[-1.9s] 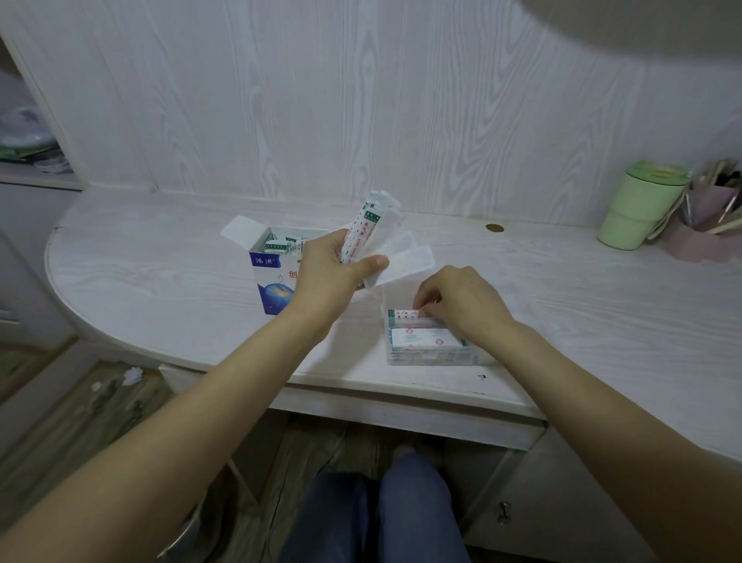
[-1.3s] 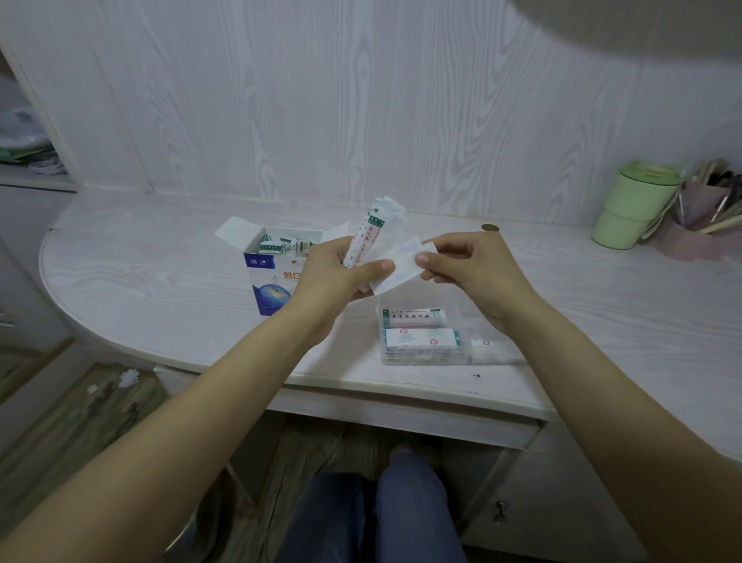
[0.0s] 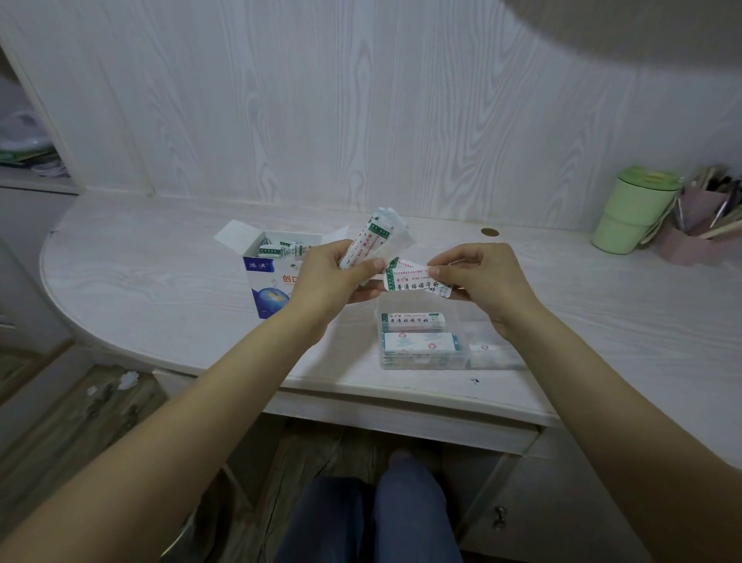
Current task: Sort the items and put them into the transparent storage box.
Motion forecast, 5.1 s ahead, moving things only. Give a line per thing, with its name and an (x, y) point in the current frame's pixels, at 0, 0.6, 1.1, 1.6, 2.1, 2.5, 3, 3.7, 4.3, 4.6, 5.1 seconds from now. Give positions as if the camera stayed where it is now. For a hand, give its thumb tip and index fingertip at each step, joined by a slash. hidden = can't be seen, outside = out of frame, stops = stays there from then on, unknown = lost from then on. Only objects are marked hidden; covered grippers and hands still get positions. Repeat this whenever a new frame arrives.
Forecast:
bunch of green-printed bandages: (374, 239) (369, 245) (396, 256) (389, 249) (390, 241) (372, 235) (378, 237) (400, 243) (383, 239) (388, 243) (369, 245)
green-printed wrapped bandage: (415, 279) (412, 316) (406, 321) (414, 321) (414, 321) (414, 321) hidden hidden hidden hidden hidden
green-printed wrapped bandage: hidden hidden hidden hidden (419, 263) (415, 295) (404, 318) (414, 320) (414, 320) (414, 320) hidden
green-printed wrapped bandage: hidden hidden hidden hidden hidden hidden hidden hidden (391, 275) (394, 281) (415, 304)
left hand: (381, 262)/(381, 251) (374, 265)/(376, 255) (393, 272)/(391, 278) (393, 265)/(395, 264) (390, 251)/(398, 260) (370, 245)/(384, 257) (379, 247)/(391, 261) (398, 253)/(407, 268) (392, 258)/(396, 252) (393, 261)/(398, 259) (373, 260)/(382, 269)
right hand: (430, 273)/(431, 268) (420, 302)/(415, 303) (418, 309)/(412, 300) (419, 280)/(425, 267) (433, 257)/(432, 257) (426, 292)/(425, 284) (412, 313)/(406, 309) (403, 254)/(406, 249) (406, 266)/(407, 251) (411, 269)/(411, 267) (434, 291)/(432, 289)

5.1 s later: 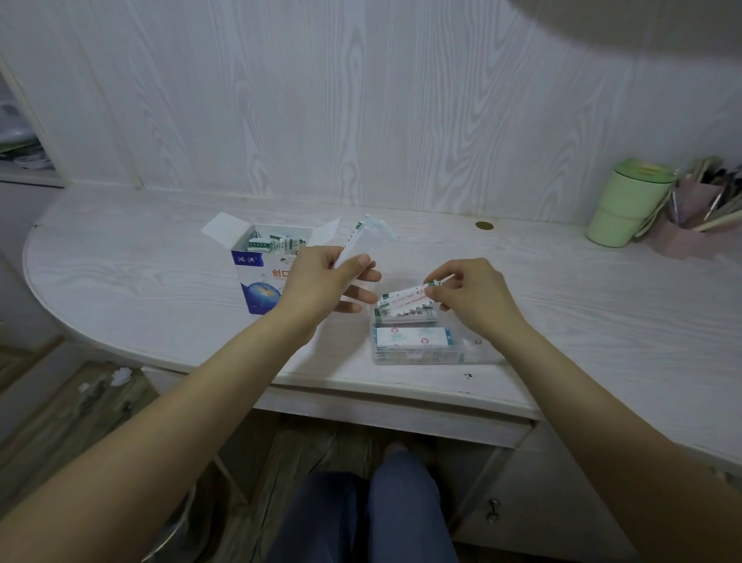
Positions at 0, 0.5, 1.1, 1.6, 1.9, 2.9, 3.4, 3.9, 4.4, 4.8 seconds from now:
bunch of green-printed bandages: (361, 238) (393, 252) (396, 259) (402, 248) (376, 232) (372, 226) (382, 248) (386, 258) (390, 255) (362, 240)
green-printed wrapped bandage: (407, 298) (402, 311) (399, 314) (406, 314) (406, 314) (406, 314) hidden hidden hidden hidden
green-printed wrapped bandage: hidden hidden hidden hidden (396, 263) (410, 278) (405, 308) (397, 315) (407, 313) (407, 313)
left hand: (364, 254)/(373, 262) (385, 260)/(382, 274) (386, 267)/(382, 283) (402, 255)/(415, 262) (384, 255)/(393, 251) (378, 247)/(387, 247) (381, 265)/(383, 268) (380, 275)/(381, 278) (397, 268)/(406, 266) (360, 249)/(376, 258)
right hand: (427, 285)/(425, 283) (418, 301)/(414, 296) (418, 306)/(412, 304) (407, 254)/(411, 250) (407, 253)/(415, 234) (427, 276)/(428, 262) (413, 295)/(411, 295) (407, 304)/(408, 304) (403, 264)/(405, 264) (439, 242)/(434, 252)

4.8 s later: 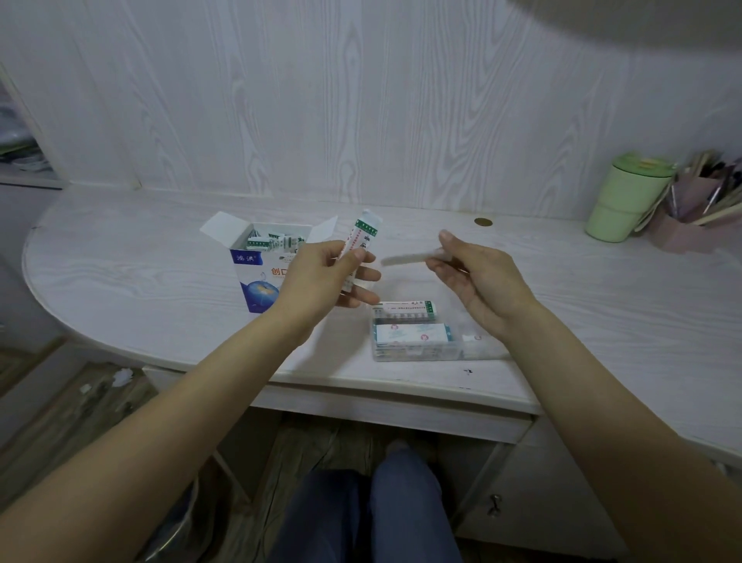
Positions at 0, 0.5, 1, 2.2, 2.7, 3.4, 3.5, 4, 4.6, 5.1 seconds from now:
bunch of green-printed bandages: (361, 237) (361, 236) (369, 237) (366, 229) (371, 230) (409, 273) (411, 274) (405, 307) stops
green-printed wrapped bandage: (414, 258) (404, 304) (400, 311) hidden hidden hidden hidden hidden hidden hidden
left hand: (359, 247)/(374, 255) (358, 246)/(373, 257) (370, 248)/(381, 258) (361, 238)/(380, 254) (365, 238)/(384, 245) (387, 270)/(396, 254) (382, 273)/(390, 267) (386, 296)/(385, 296) (374, 280)/(373, 269) (276, 278)/(258, 198)
right hand: (438, 238)/(433, 249) (425, 291)/(417, 292) (413, 303)/(410, 302) (413, 288)/(413, 290) (404, 304)/(410, 303) (428, 267)/(422, 262) (432, 267)/(426, 260) (426, 295)/(427, 295) (412, 276)/(417, 281) (302, 225)/(297, 219)

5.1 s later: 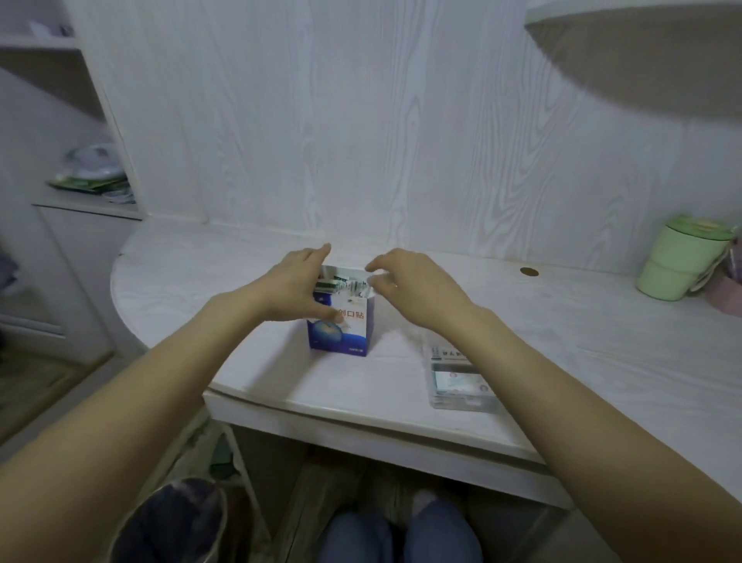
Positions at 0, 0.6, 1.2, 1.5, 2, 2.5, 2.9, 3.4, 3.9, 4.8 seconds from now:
blue and white bandage carton: (342, 313) (334, 328) (324, 334) (330, 332) (337, 331) (341, 328) (344, 326) (348, 320) stops
bunch of mixed blue and green bandages: hidden hidden hidden (328, 297) (340, 292) (345, 283) (345, 284) (401, 277) (513, 317) (506, 311)
left hand: (341, 319)/(328, 244) (335, 353)/(321, 283) (322, 343)/(324, 278) (323, 343)/(324, 277) (325, 342)/(327, 276) (328, 334)/(330, 270) (329, 330)/(332, 269) (383, 253)/(397, 233) (521, 320)/(522, 318) (509, 314)/(507, 307)
right hand: (372, 272)/(365, 265) (328, 300)/(329, 299) (331, 285)/(332, 291) (323, 293)/(335, 295) (344, 289)/(354, 295) (361, 273)/(344, 267) (340, 271)/(346, 278) (424, 267)/(437, 269) (545, 317)/(556, 324) (565, 378)/(552, 380)

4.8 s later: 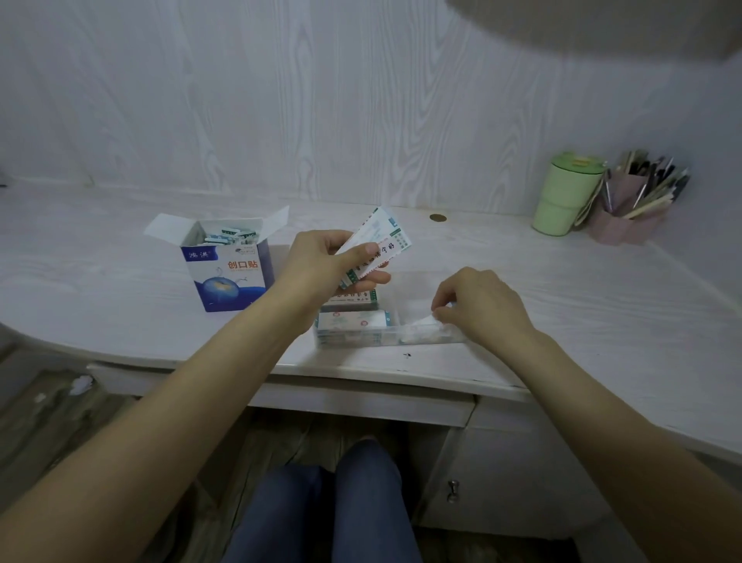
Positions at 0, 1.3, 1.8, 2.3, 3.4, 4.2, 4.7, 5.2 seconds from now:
bunch of mixed blue and green bandages: (374, 244) (322, 220) (304, 223) (314, 229) (366, 246) (376, 241) (301, 228) (304, 232)
green-printed wrapped bandage: hidden (371, 275) (345, 295) (354, 298) (354, 298) (354, 298) (354, 298) hidden
green-printed wrapped bandage: hidden hidden hidden hidden hidden hidden (351, 265) (344, 292)
left hand: (375, 246)/(378, 241) (304, 215)/(318, 214) (291, 218)/(305, 219) (305, 228)/(317, 228) (361, 247)/(372, 246) (382, 250)/(384, 244) (297, 227)/(307, 229) (300, 232)/(311, 232)
right hand: (444, 307)/(433, 311) (388, 266)/(386, 266) (349, 285)/(354, 284) (335, 226)/(337, 226) (449, 303)/(443, 307) (388, 253)/(391, 253) (374, 262)/(373, 253) (357, 282)/(354, 280)

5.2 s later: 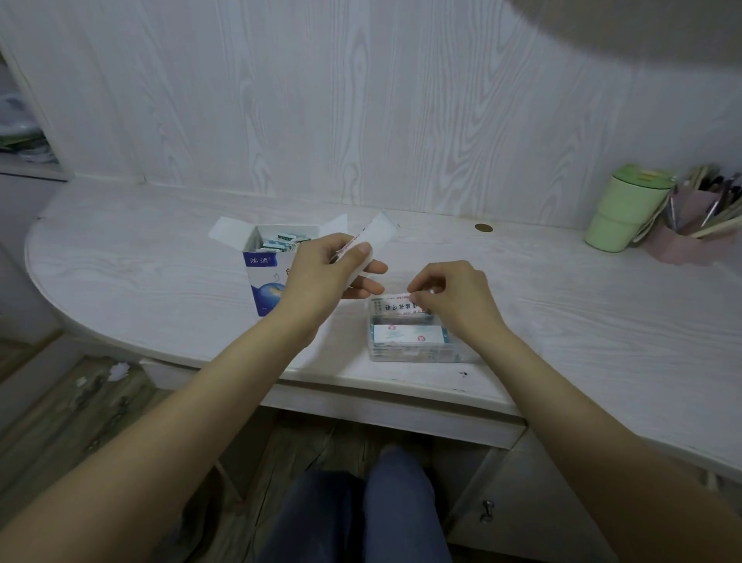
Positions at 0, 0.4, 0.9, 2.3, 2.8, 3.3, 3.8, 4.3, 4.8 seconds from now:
bunch of mixed blue and green bandages: (368, 243) (389, 250) (420, 249) (463, 261) (463, 259) (459, 259) (457, 252) stops
white and blue wrapped bandage: hidden hidden (459, 268) (484, 349) (484, 349) (486, 349) (494, 351) (494, 351) hidden
white and blue wrapped bandage: hidden hidden hidden hidden hidden hidden (477, 284) (505, 327) (488, 347)
left hand: (363, 243)/(374, 243) (392, 258)/(393, 252) (416, 245)/(428, 254) (456, 250)/(469, 254) (456, 249)/(469, 255) (451, 252)/(466, 260) (458, 257)/(468, 255) (448, 253)/(459, 255) (452, 256)/(464, 261)
right hand: (412, 294)/(409, 292) (406, 262)/(410, 237) (480, 256)/(476, 263) (493, 334)/(488, 338) (488, 331)/(483, 335) (473, 334)/(471, 334) (491, 271)/(488, 267) (517, 314)/(517, 309) (491, 335)/(487, 332)

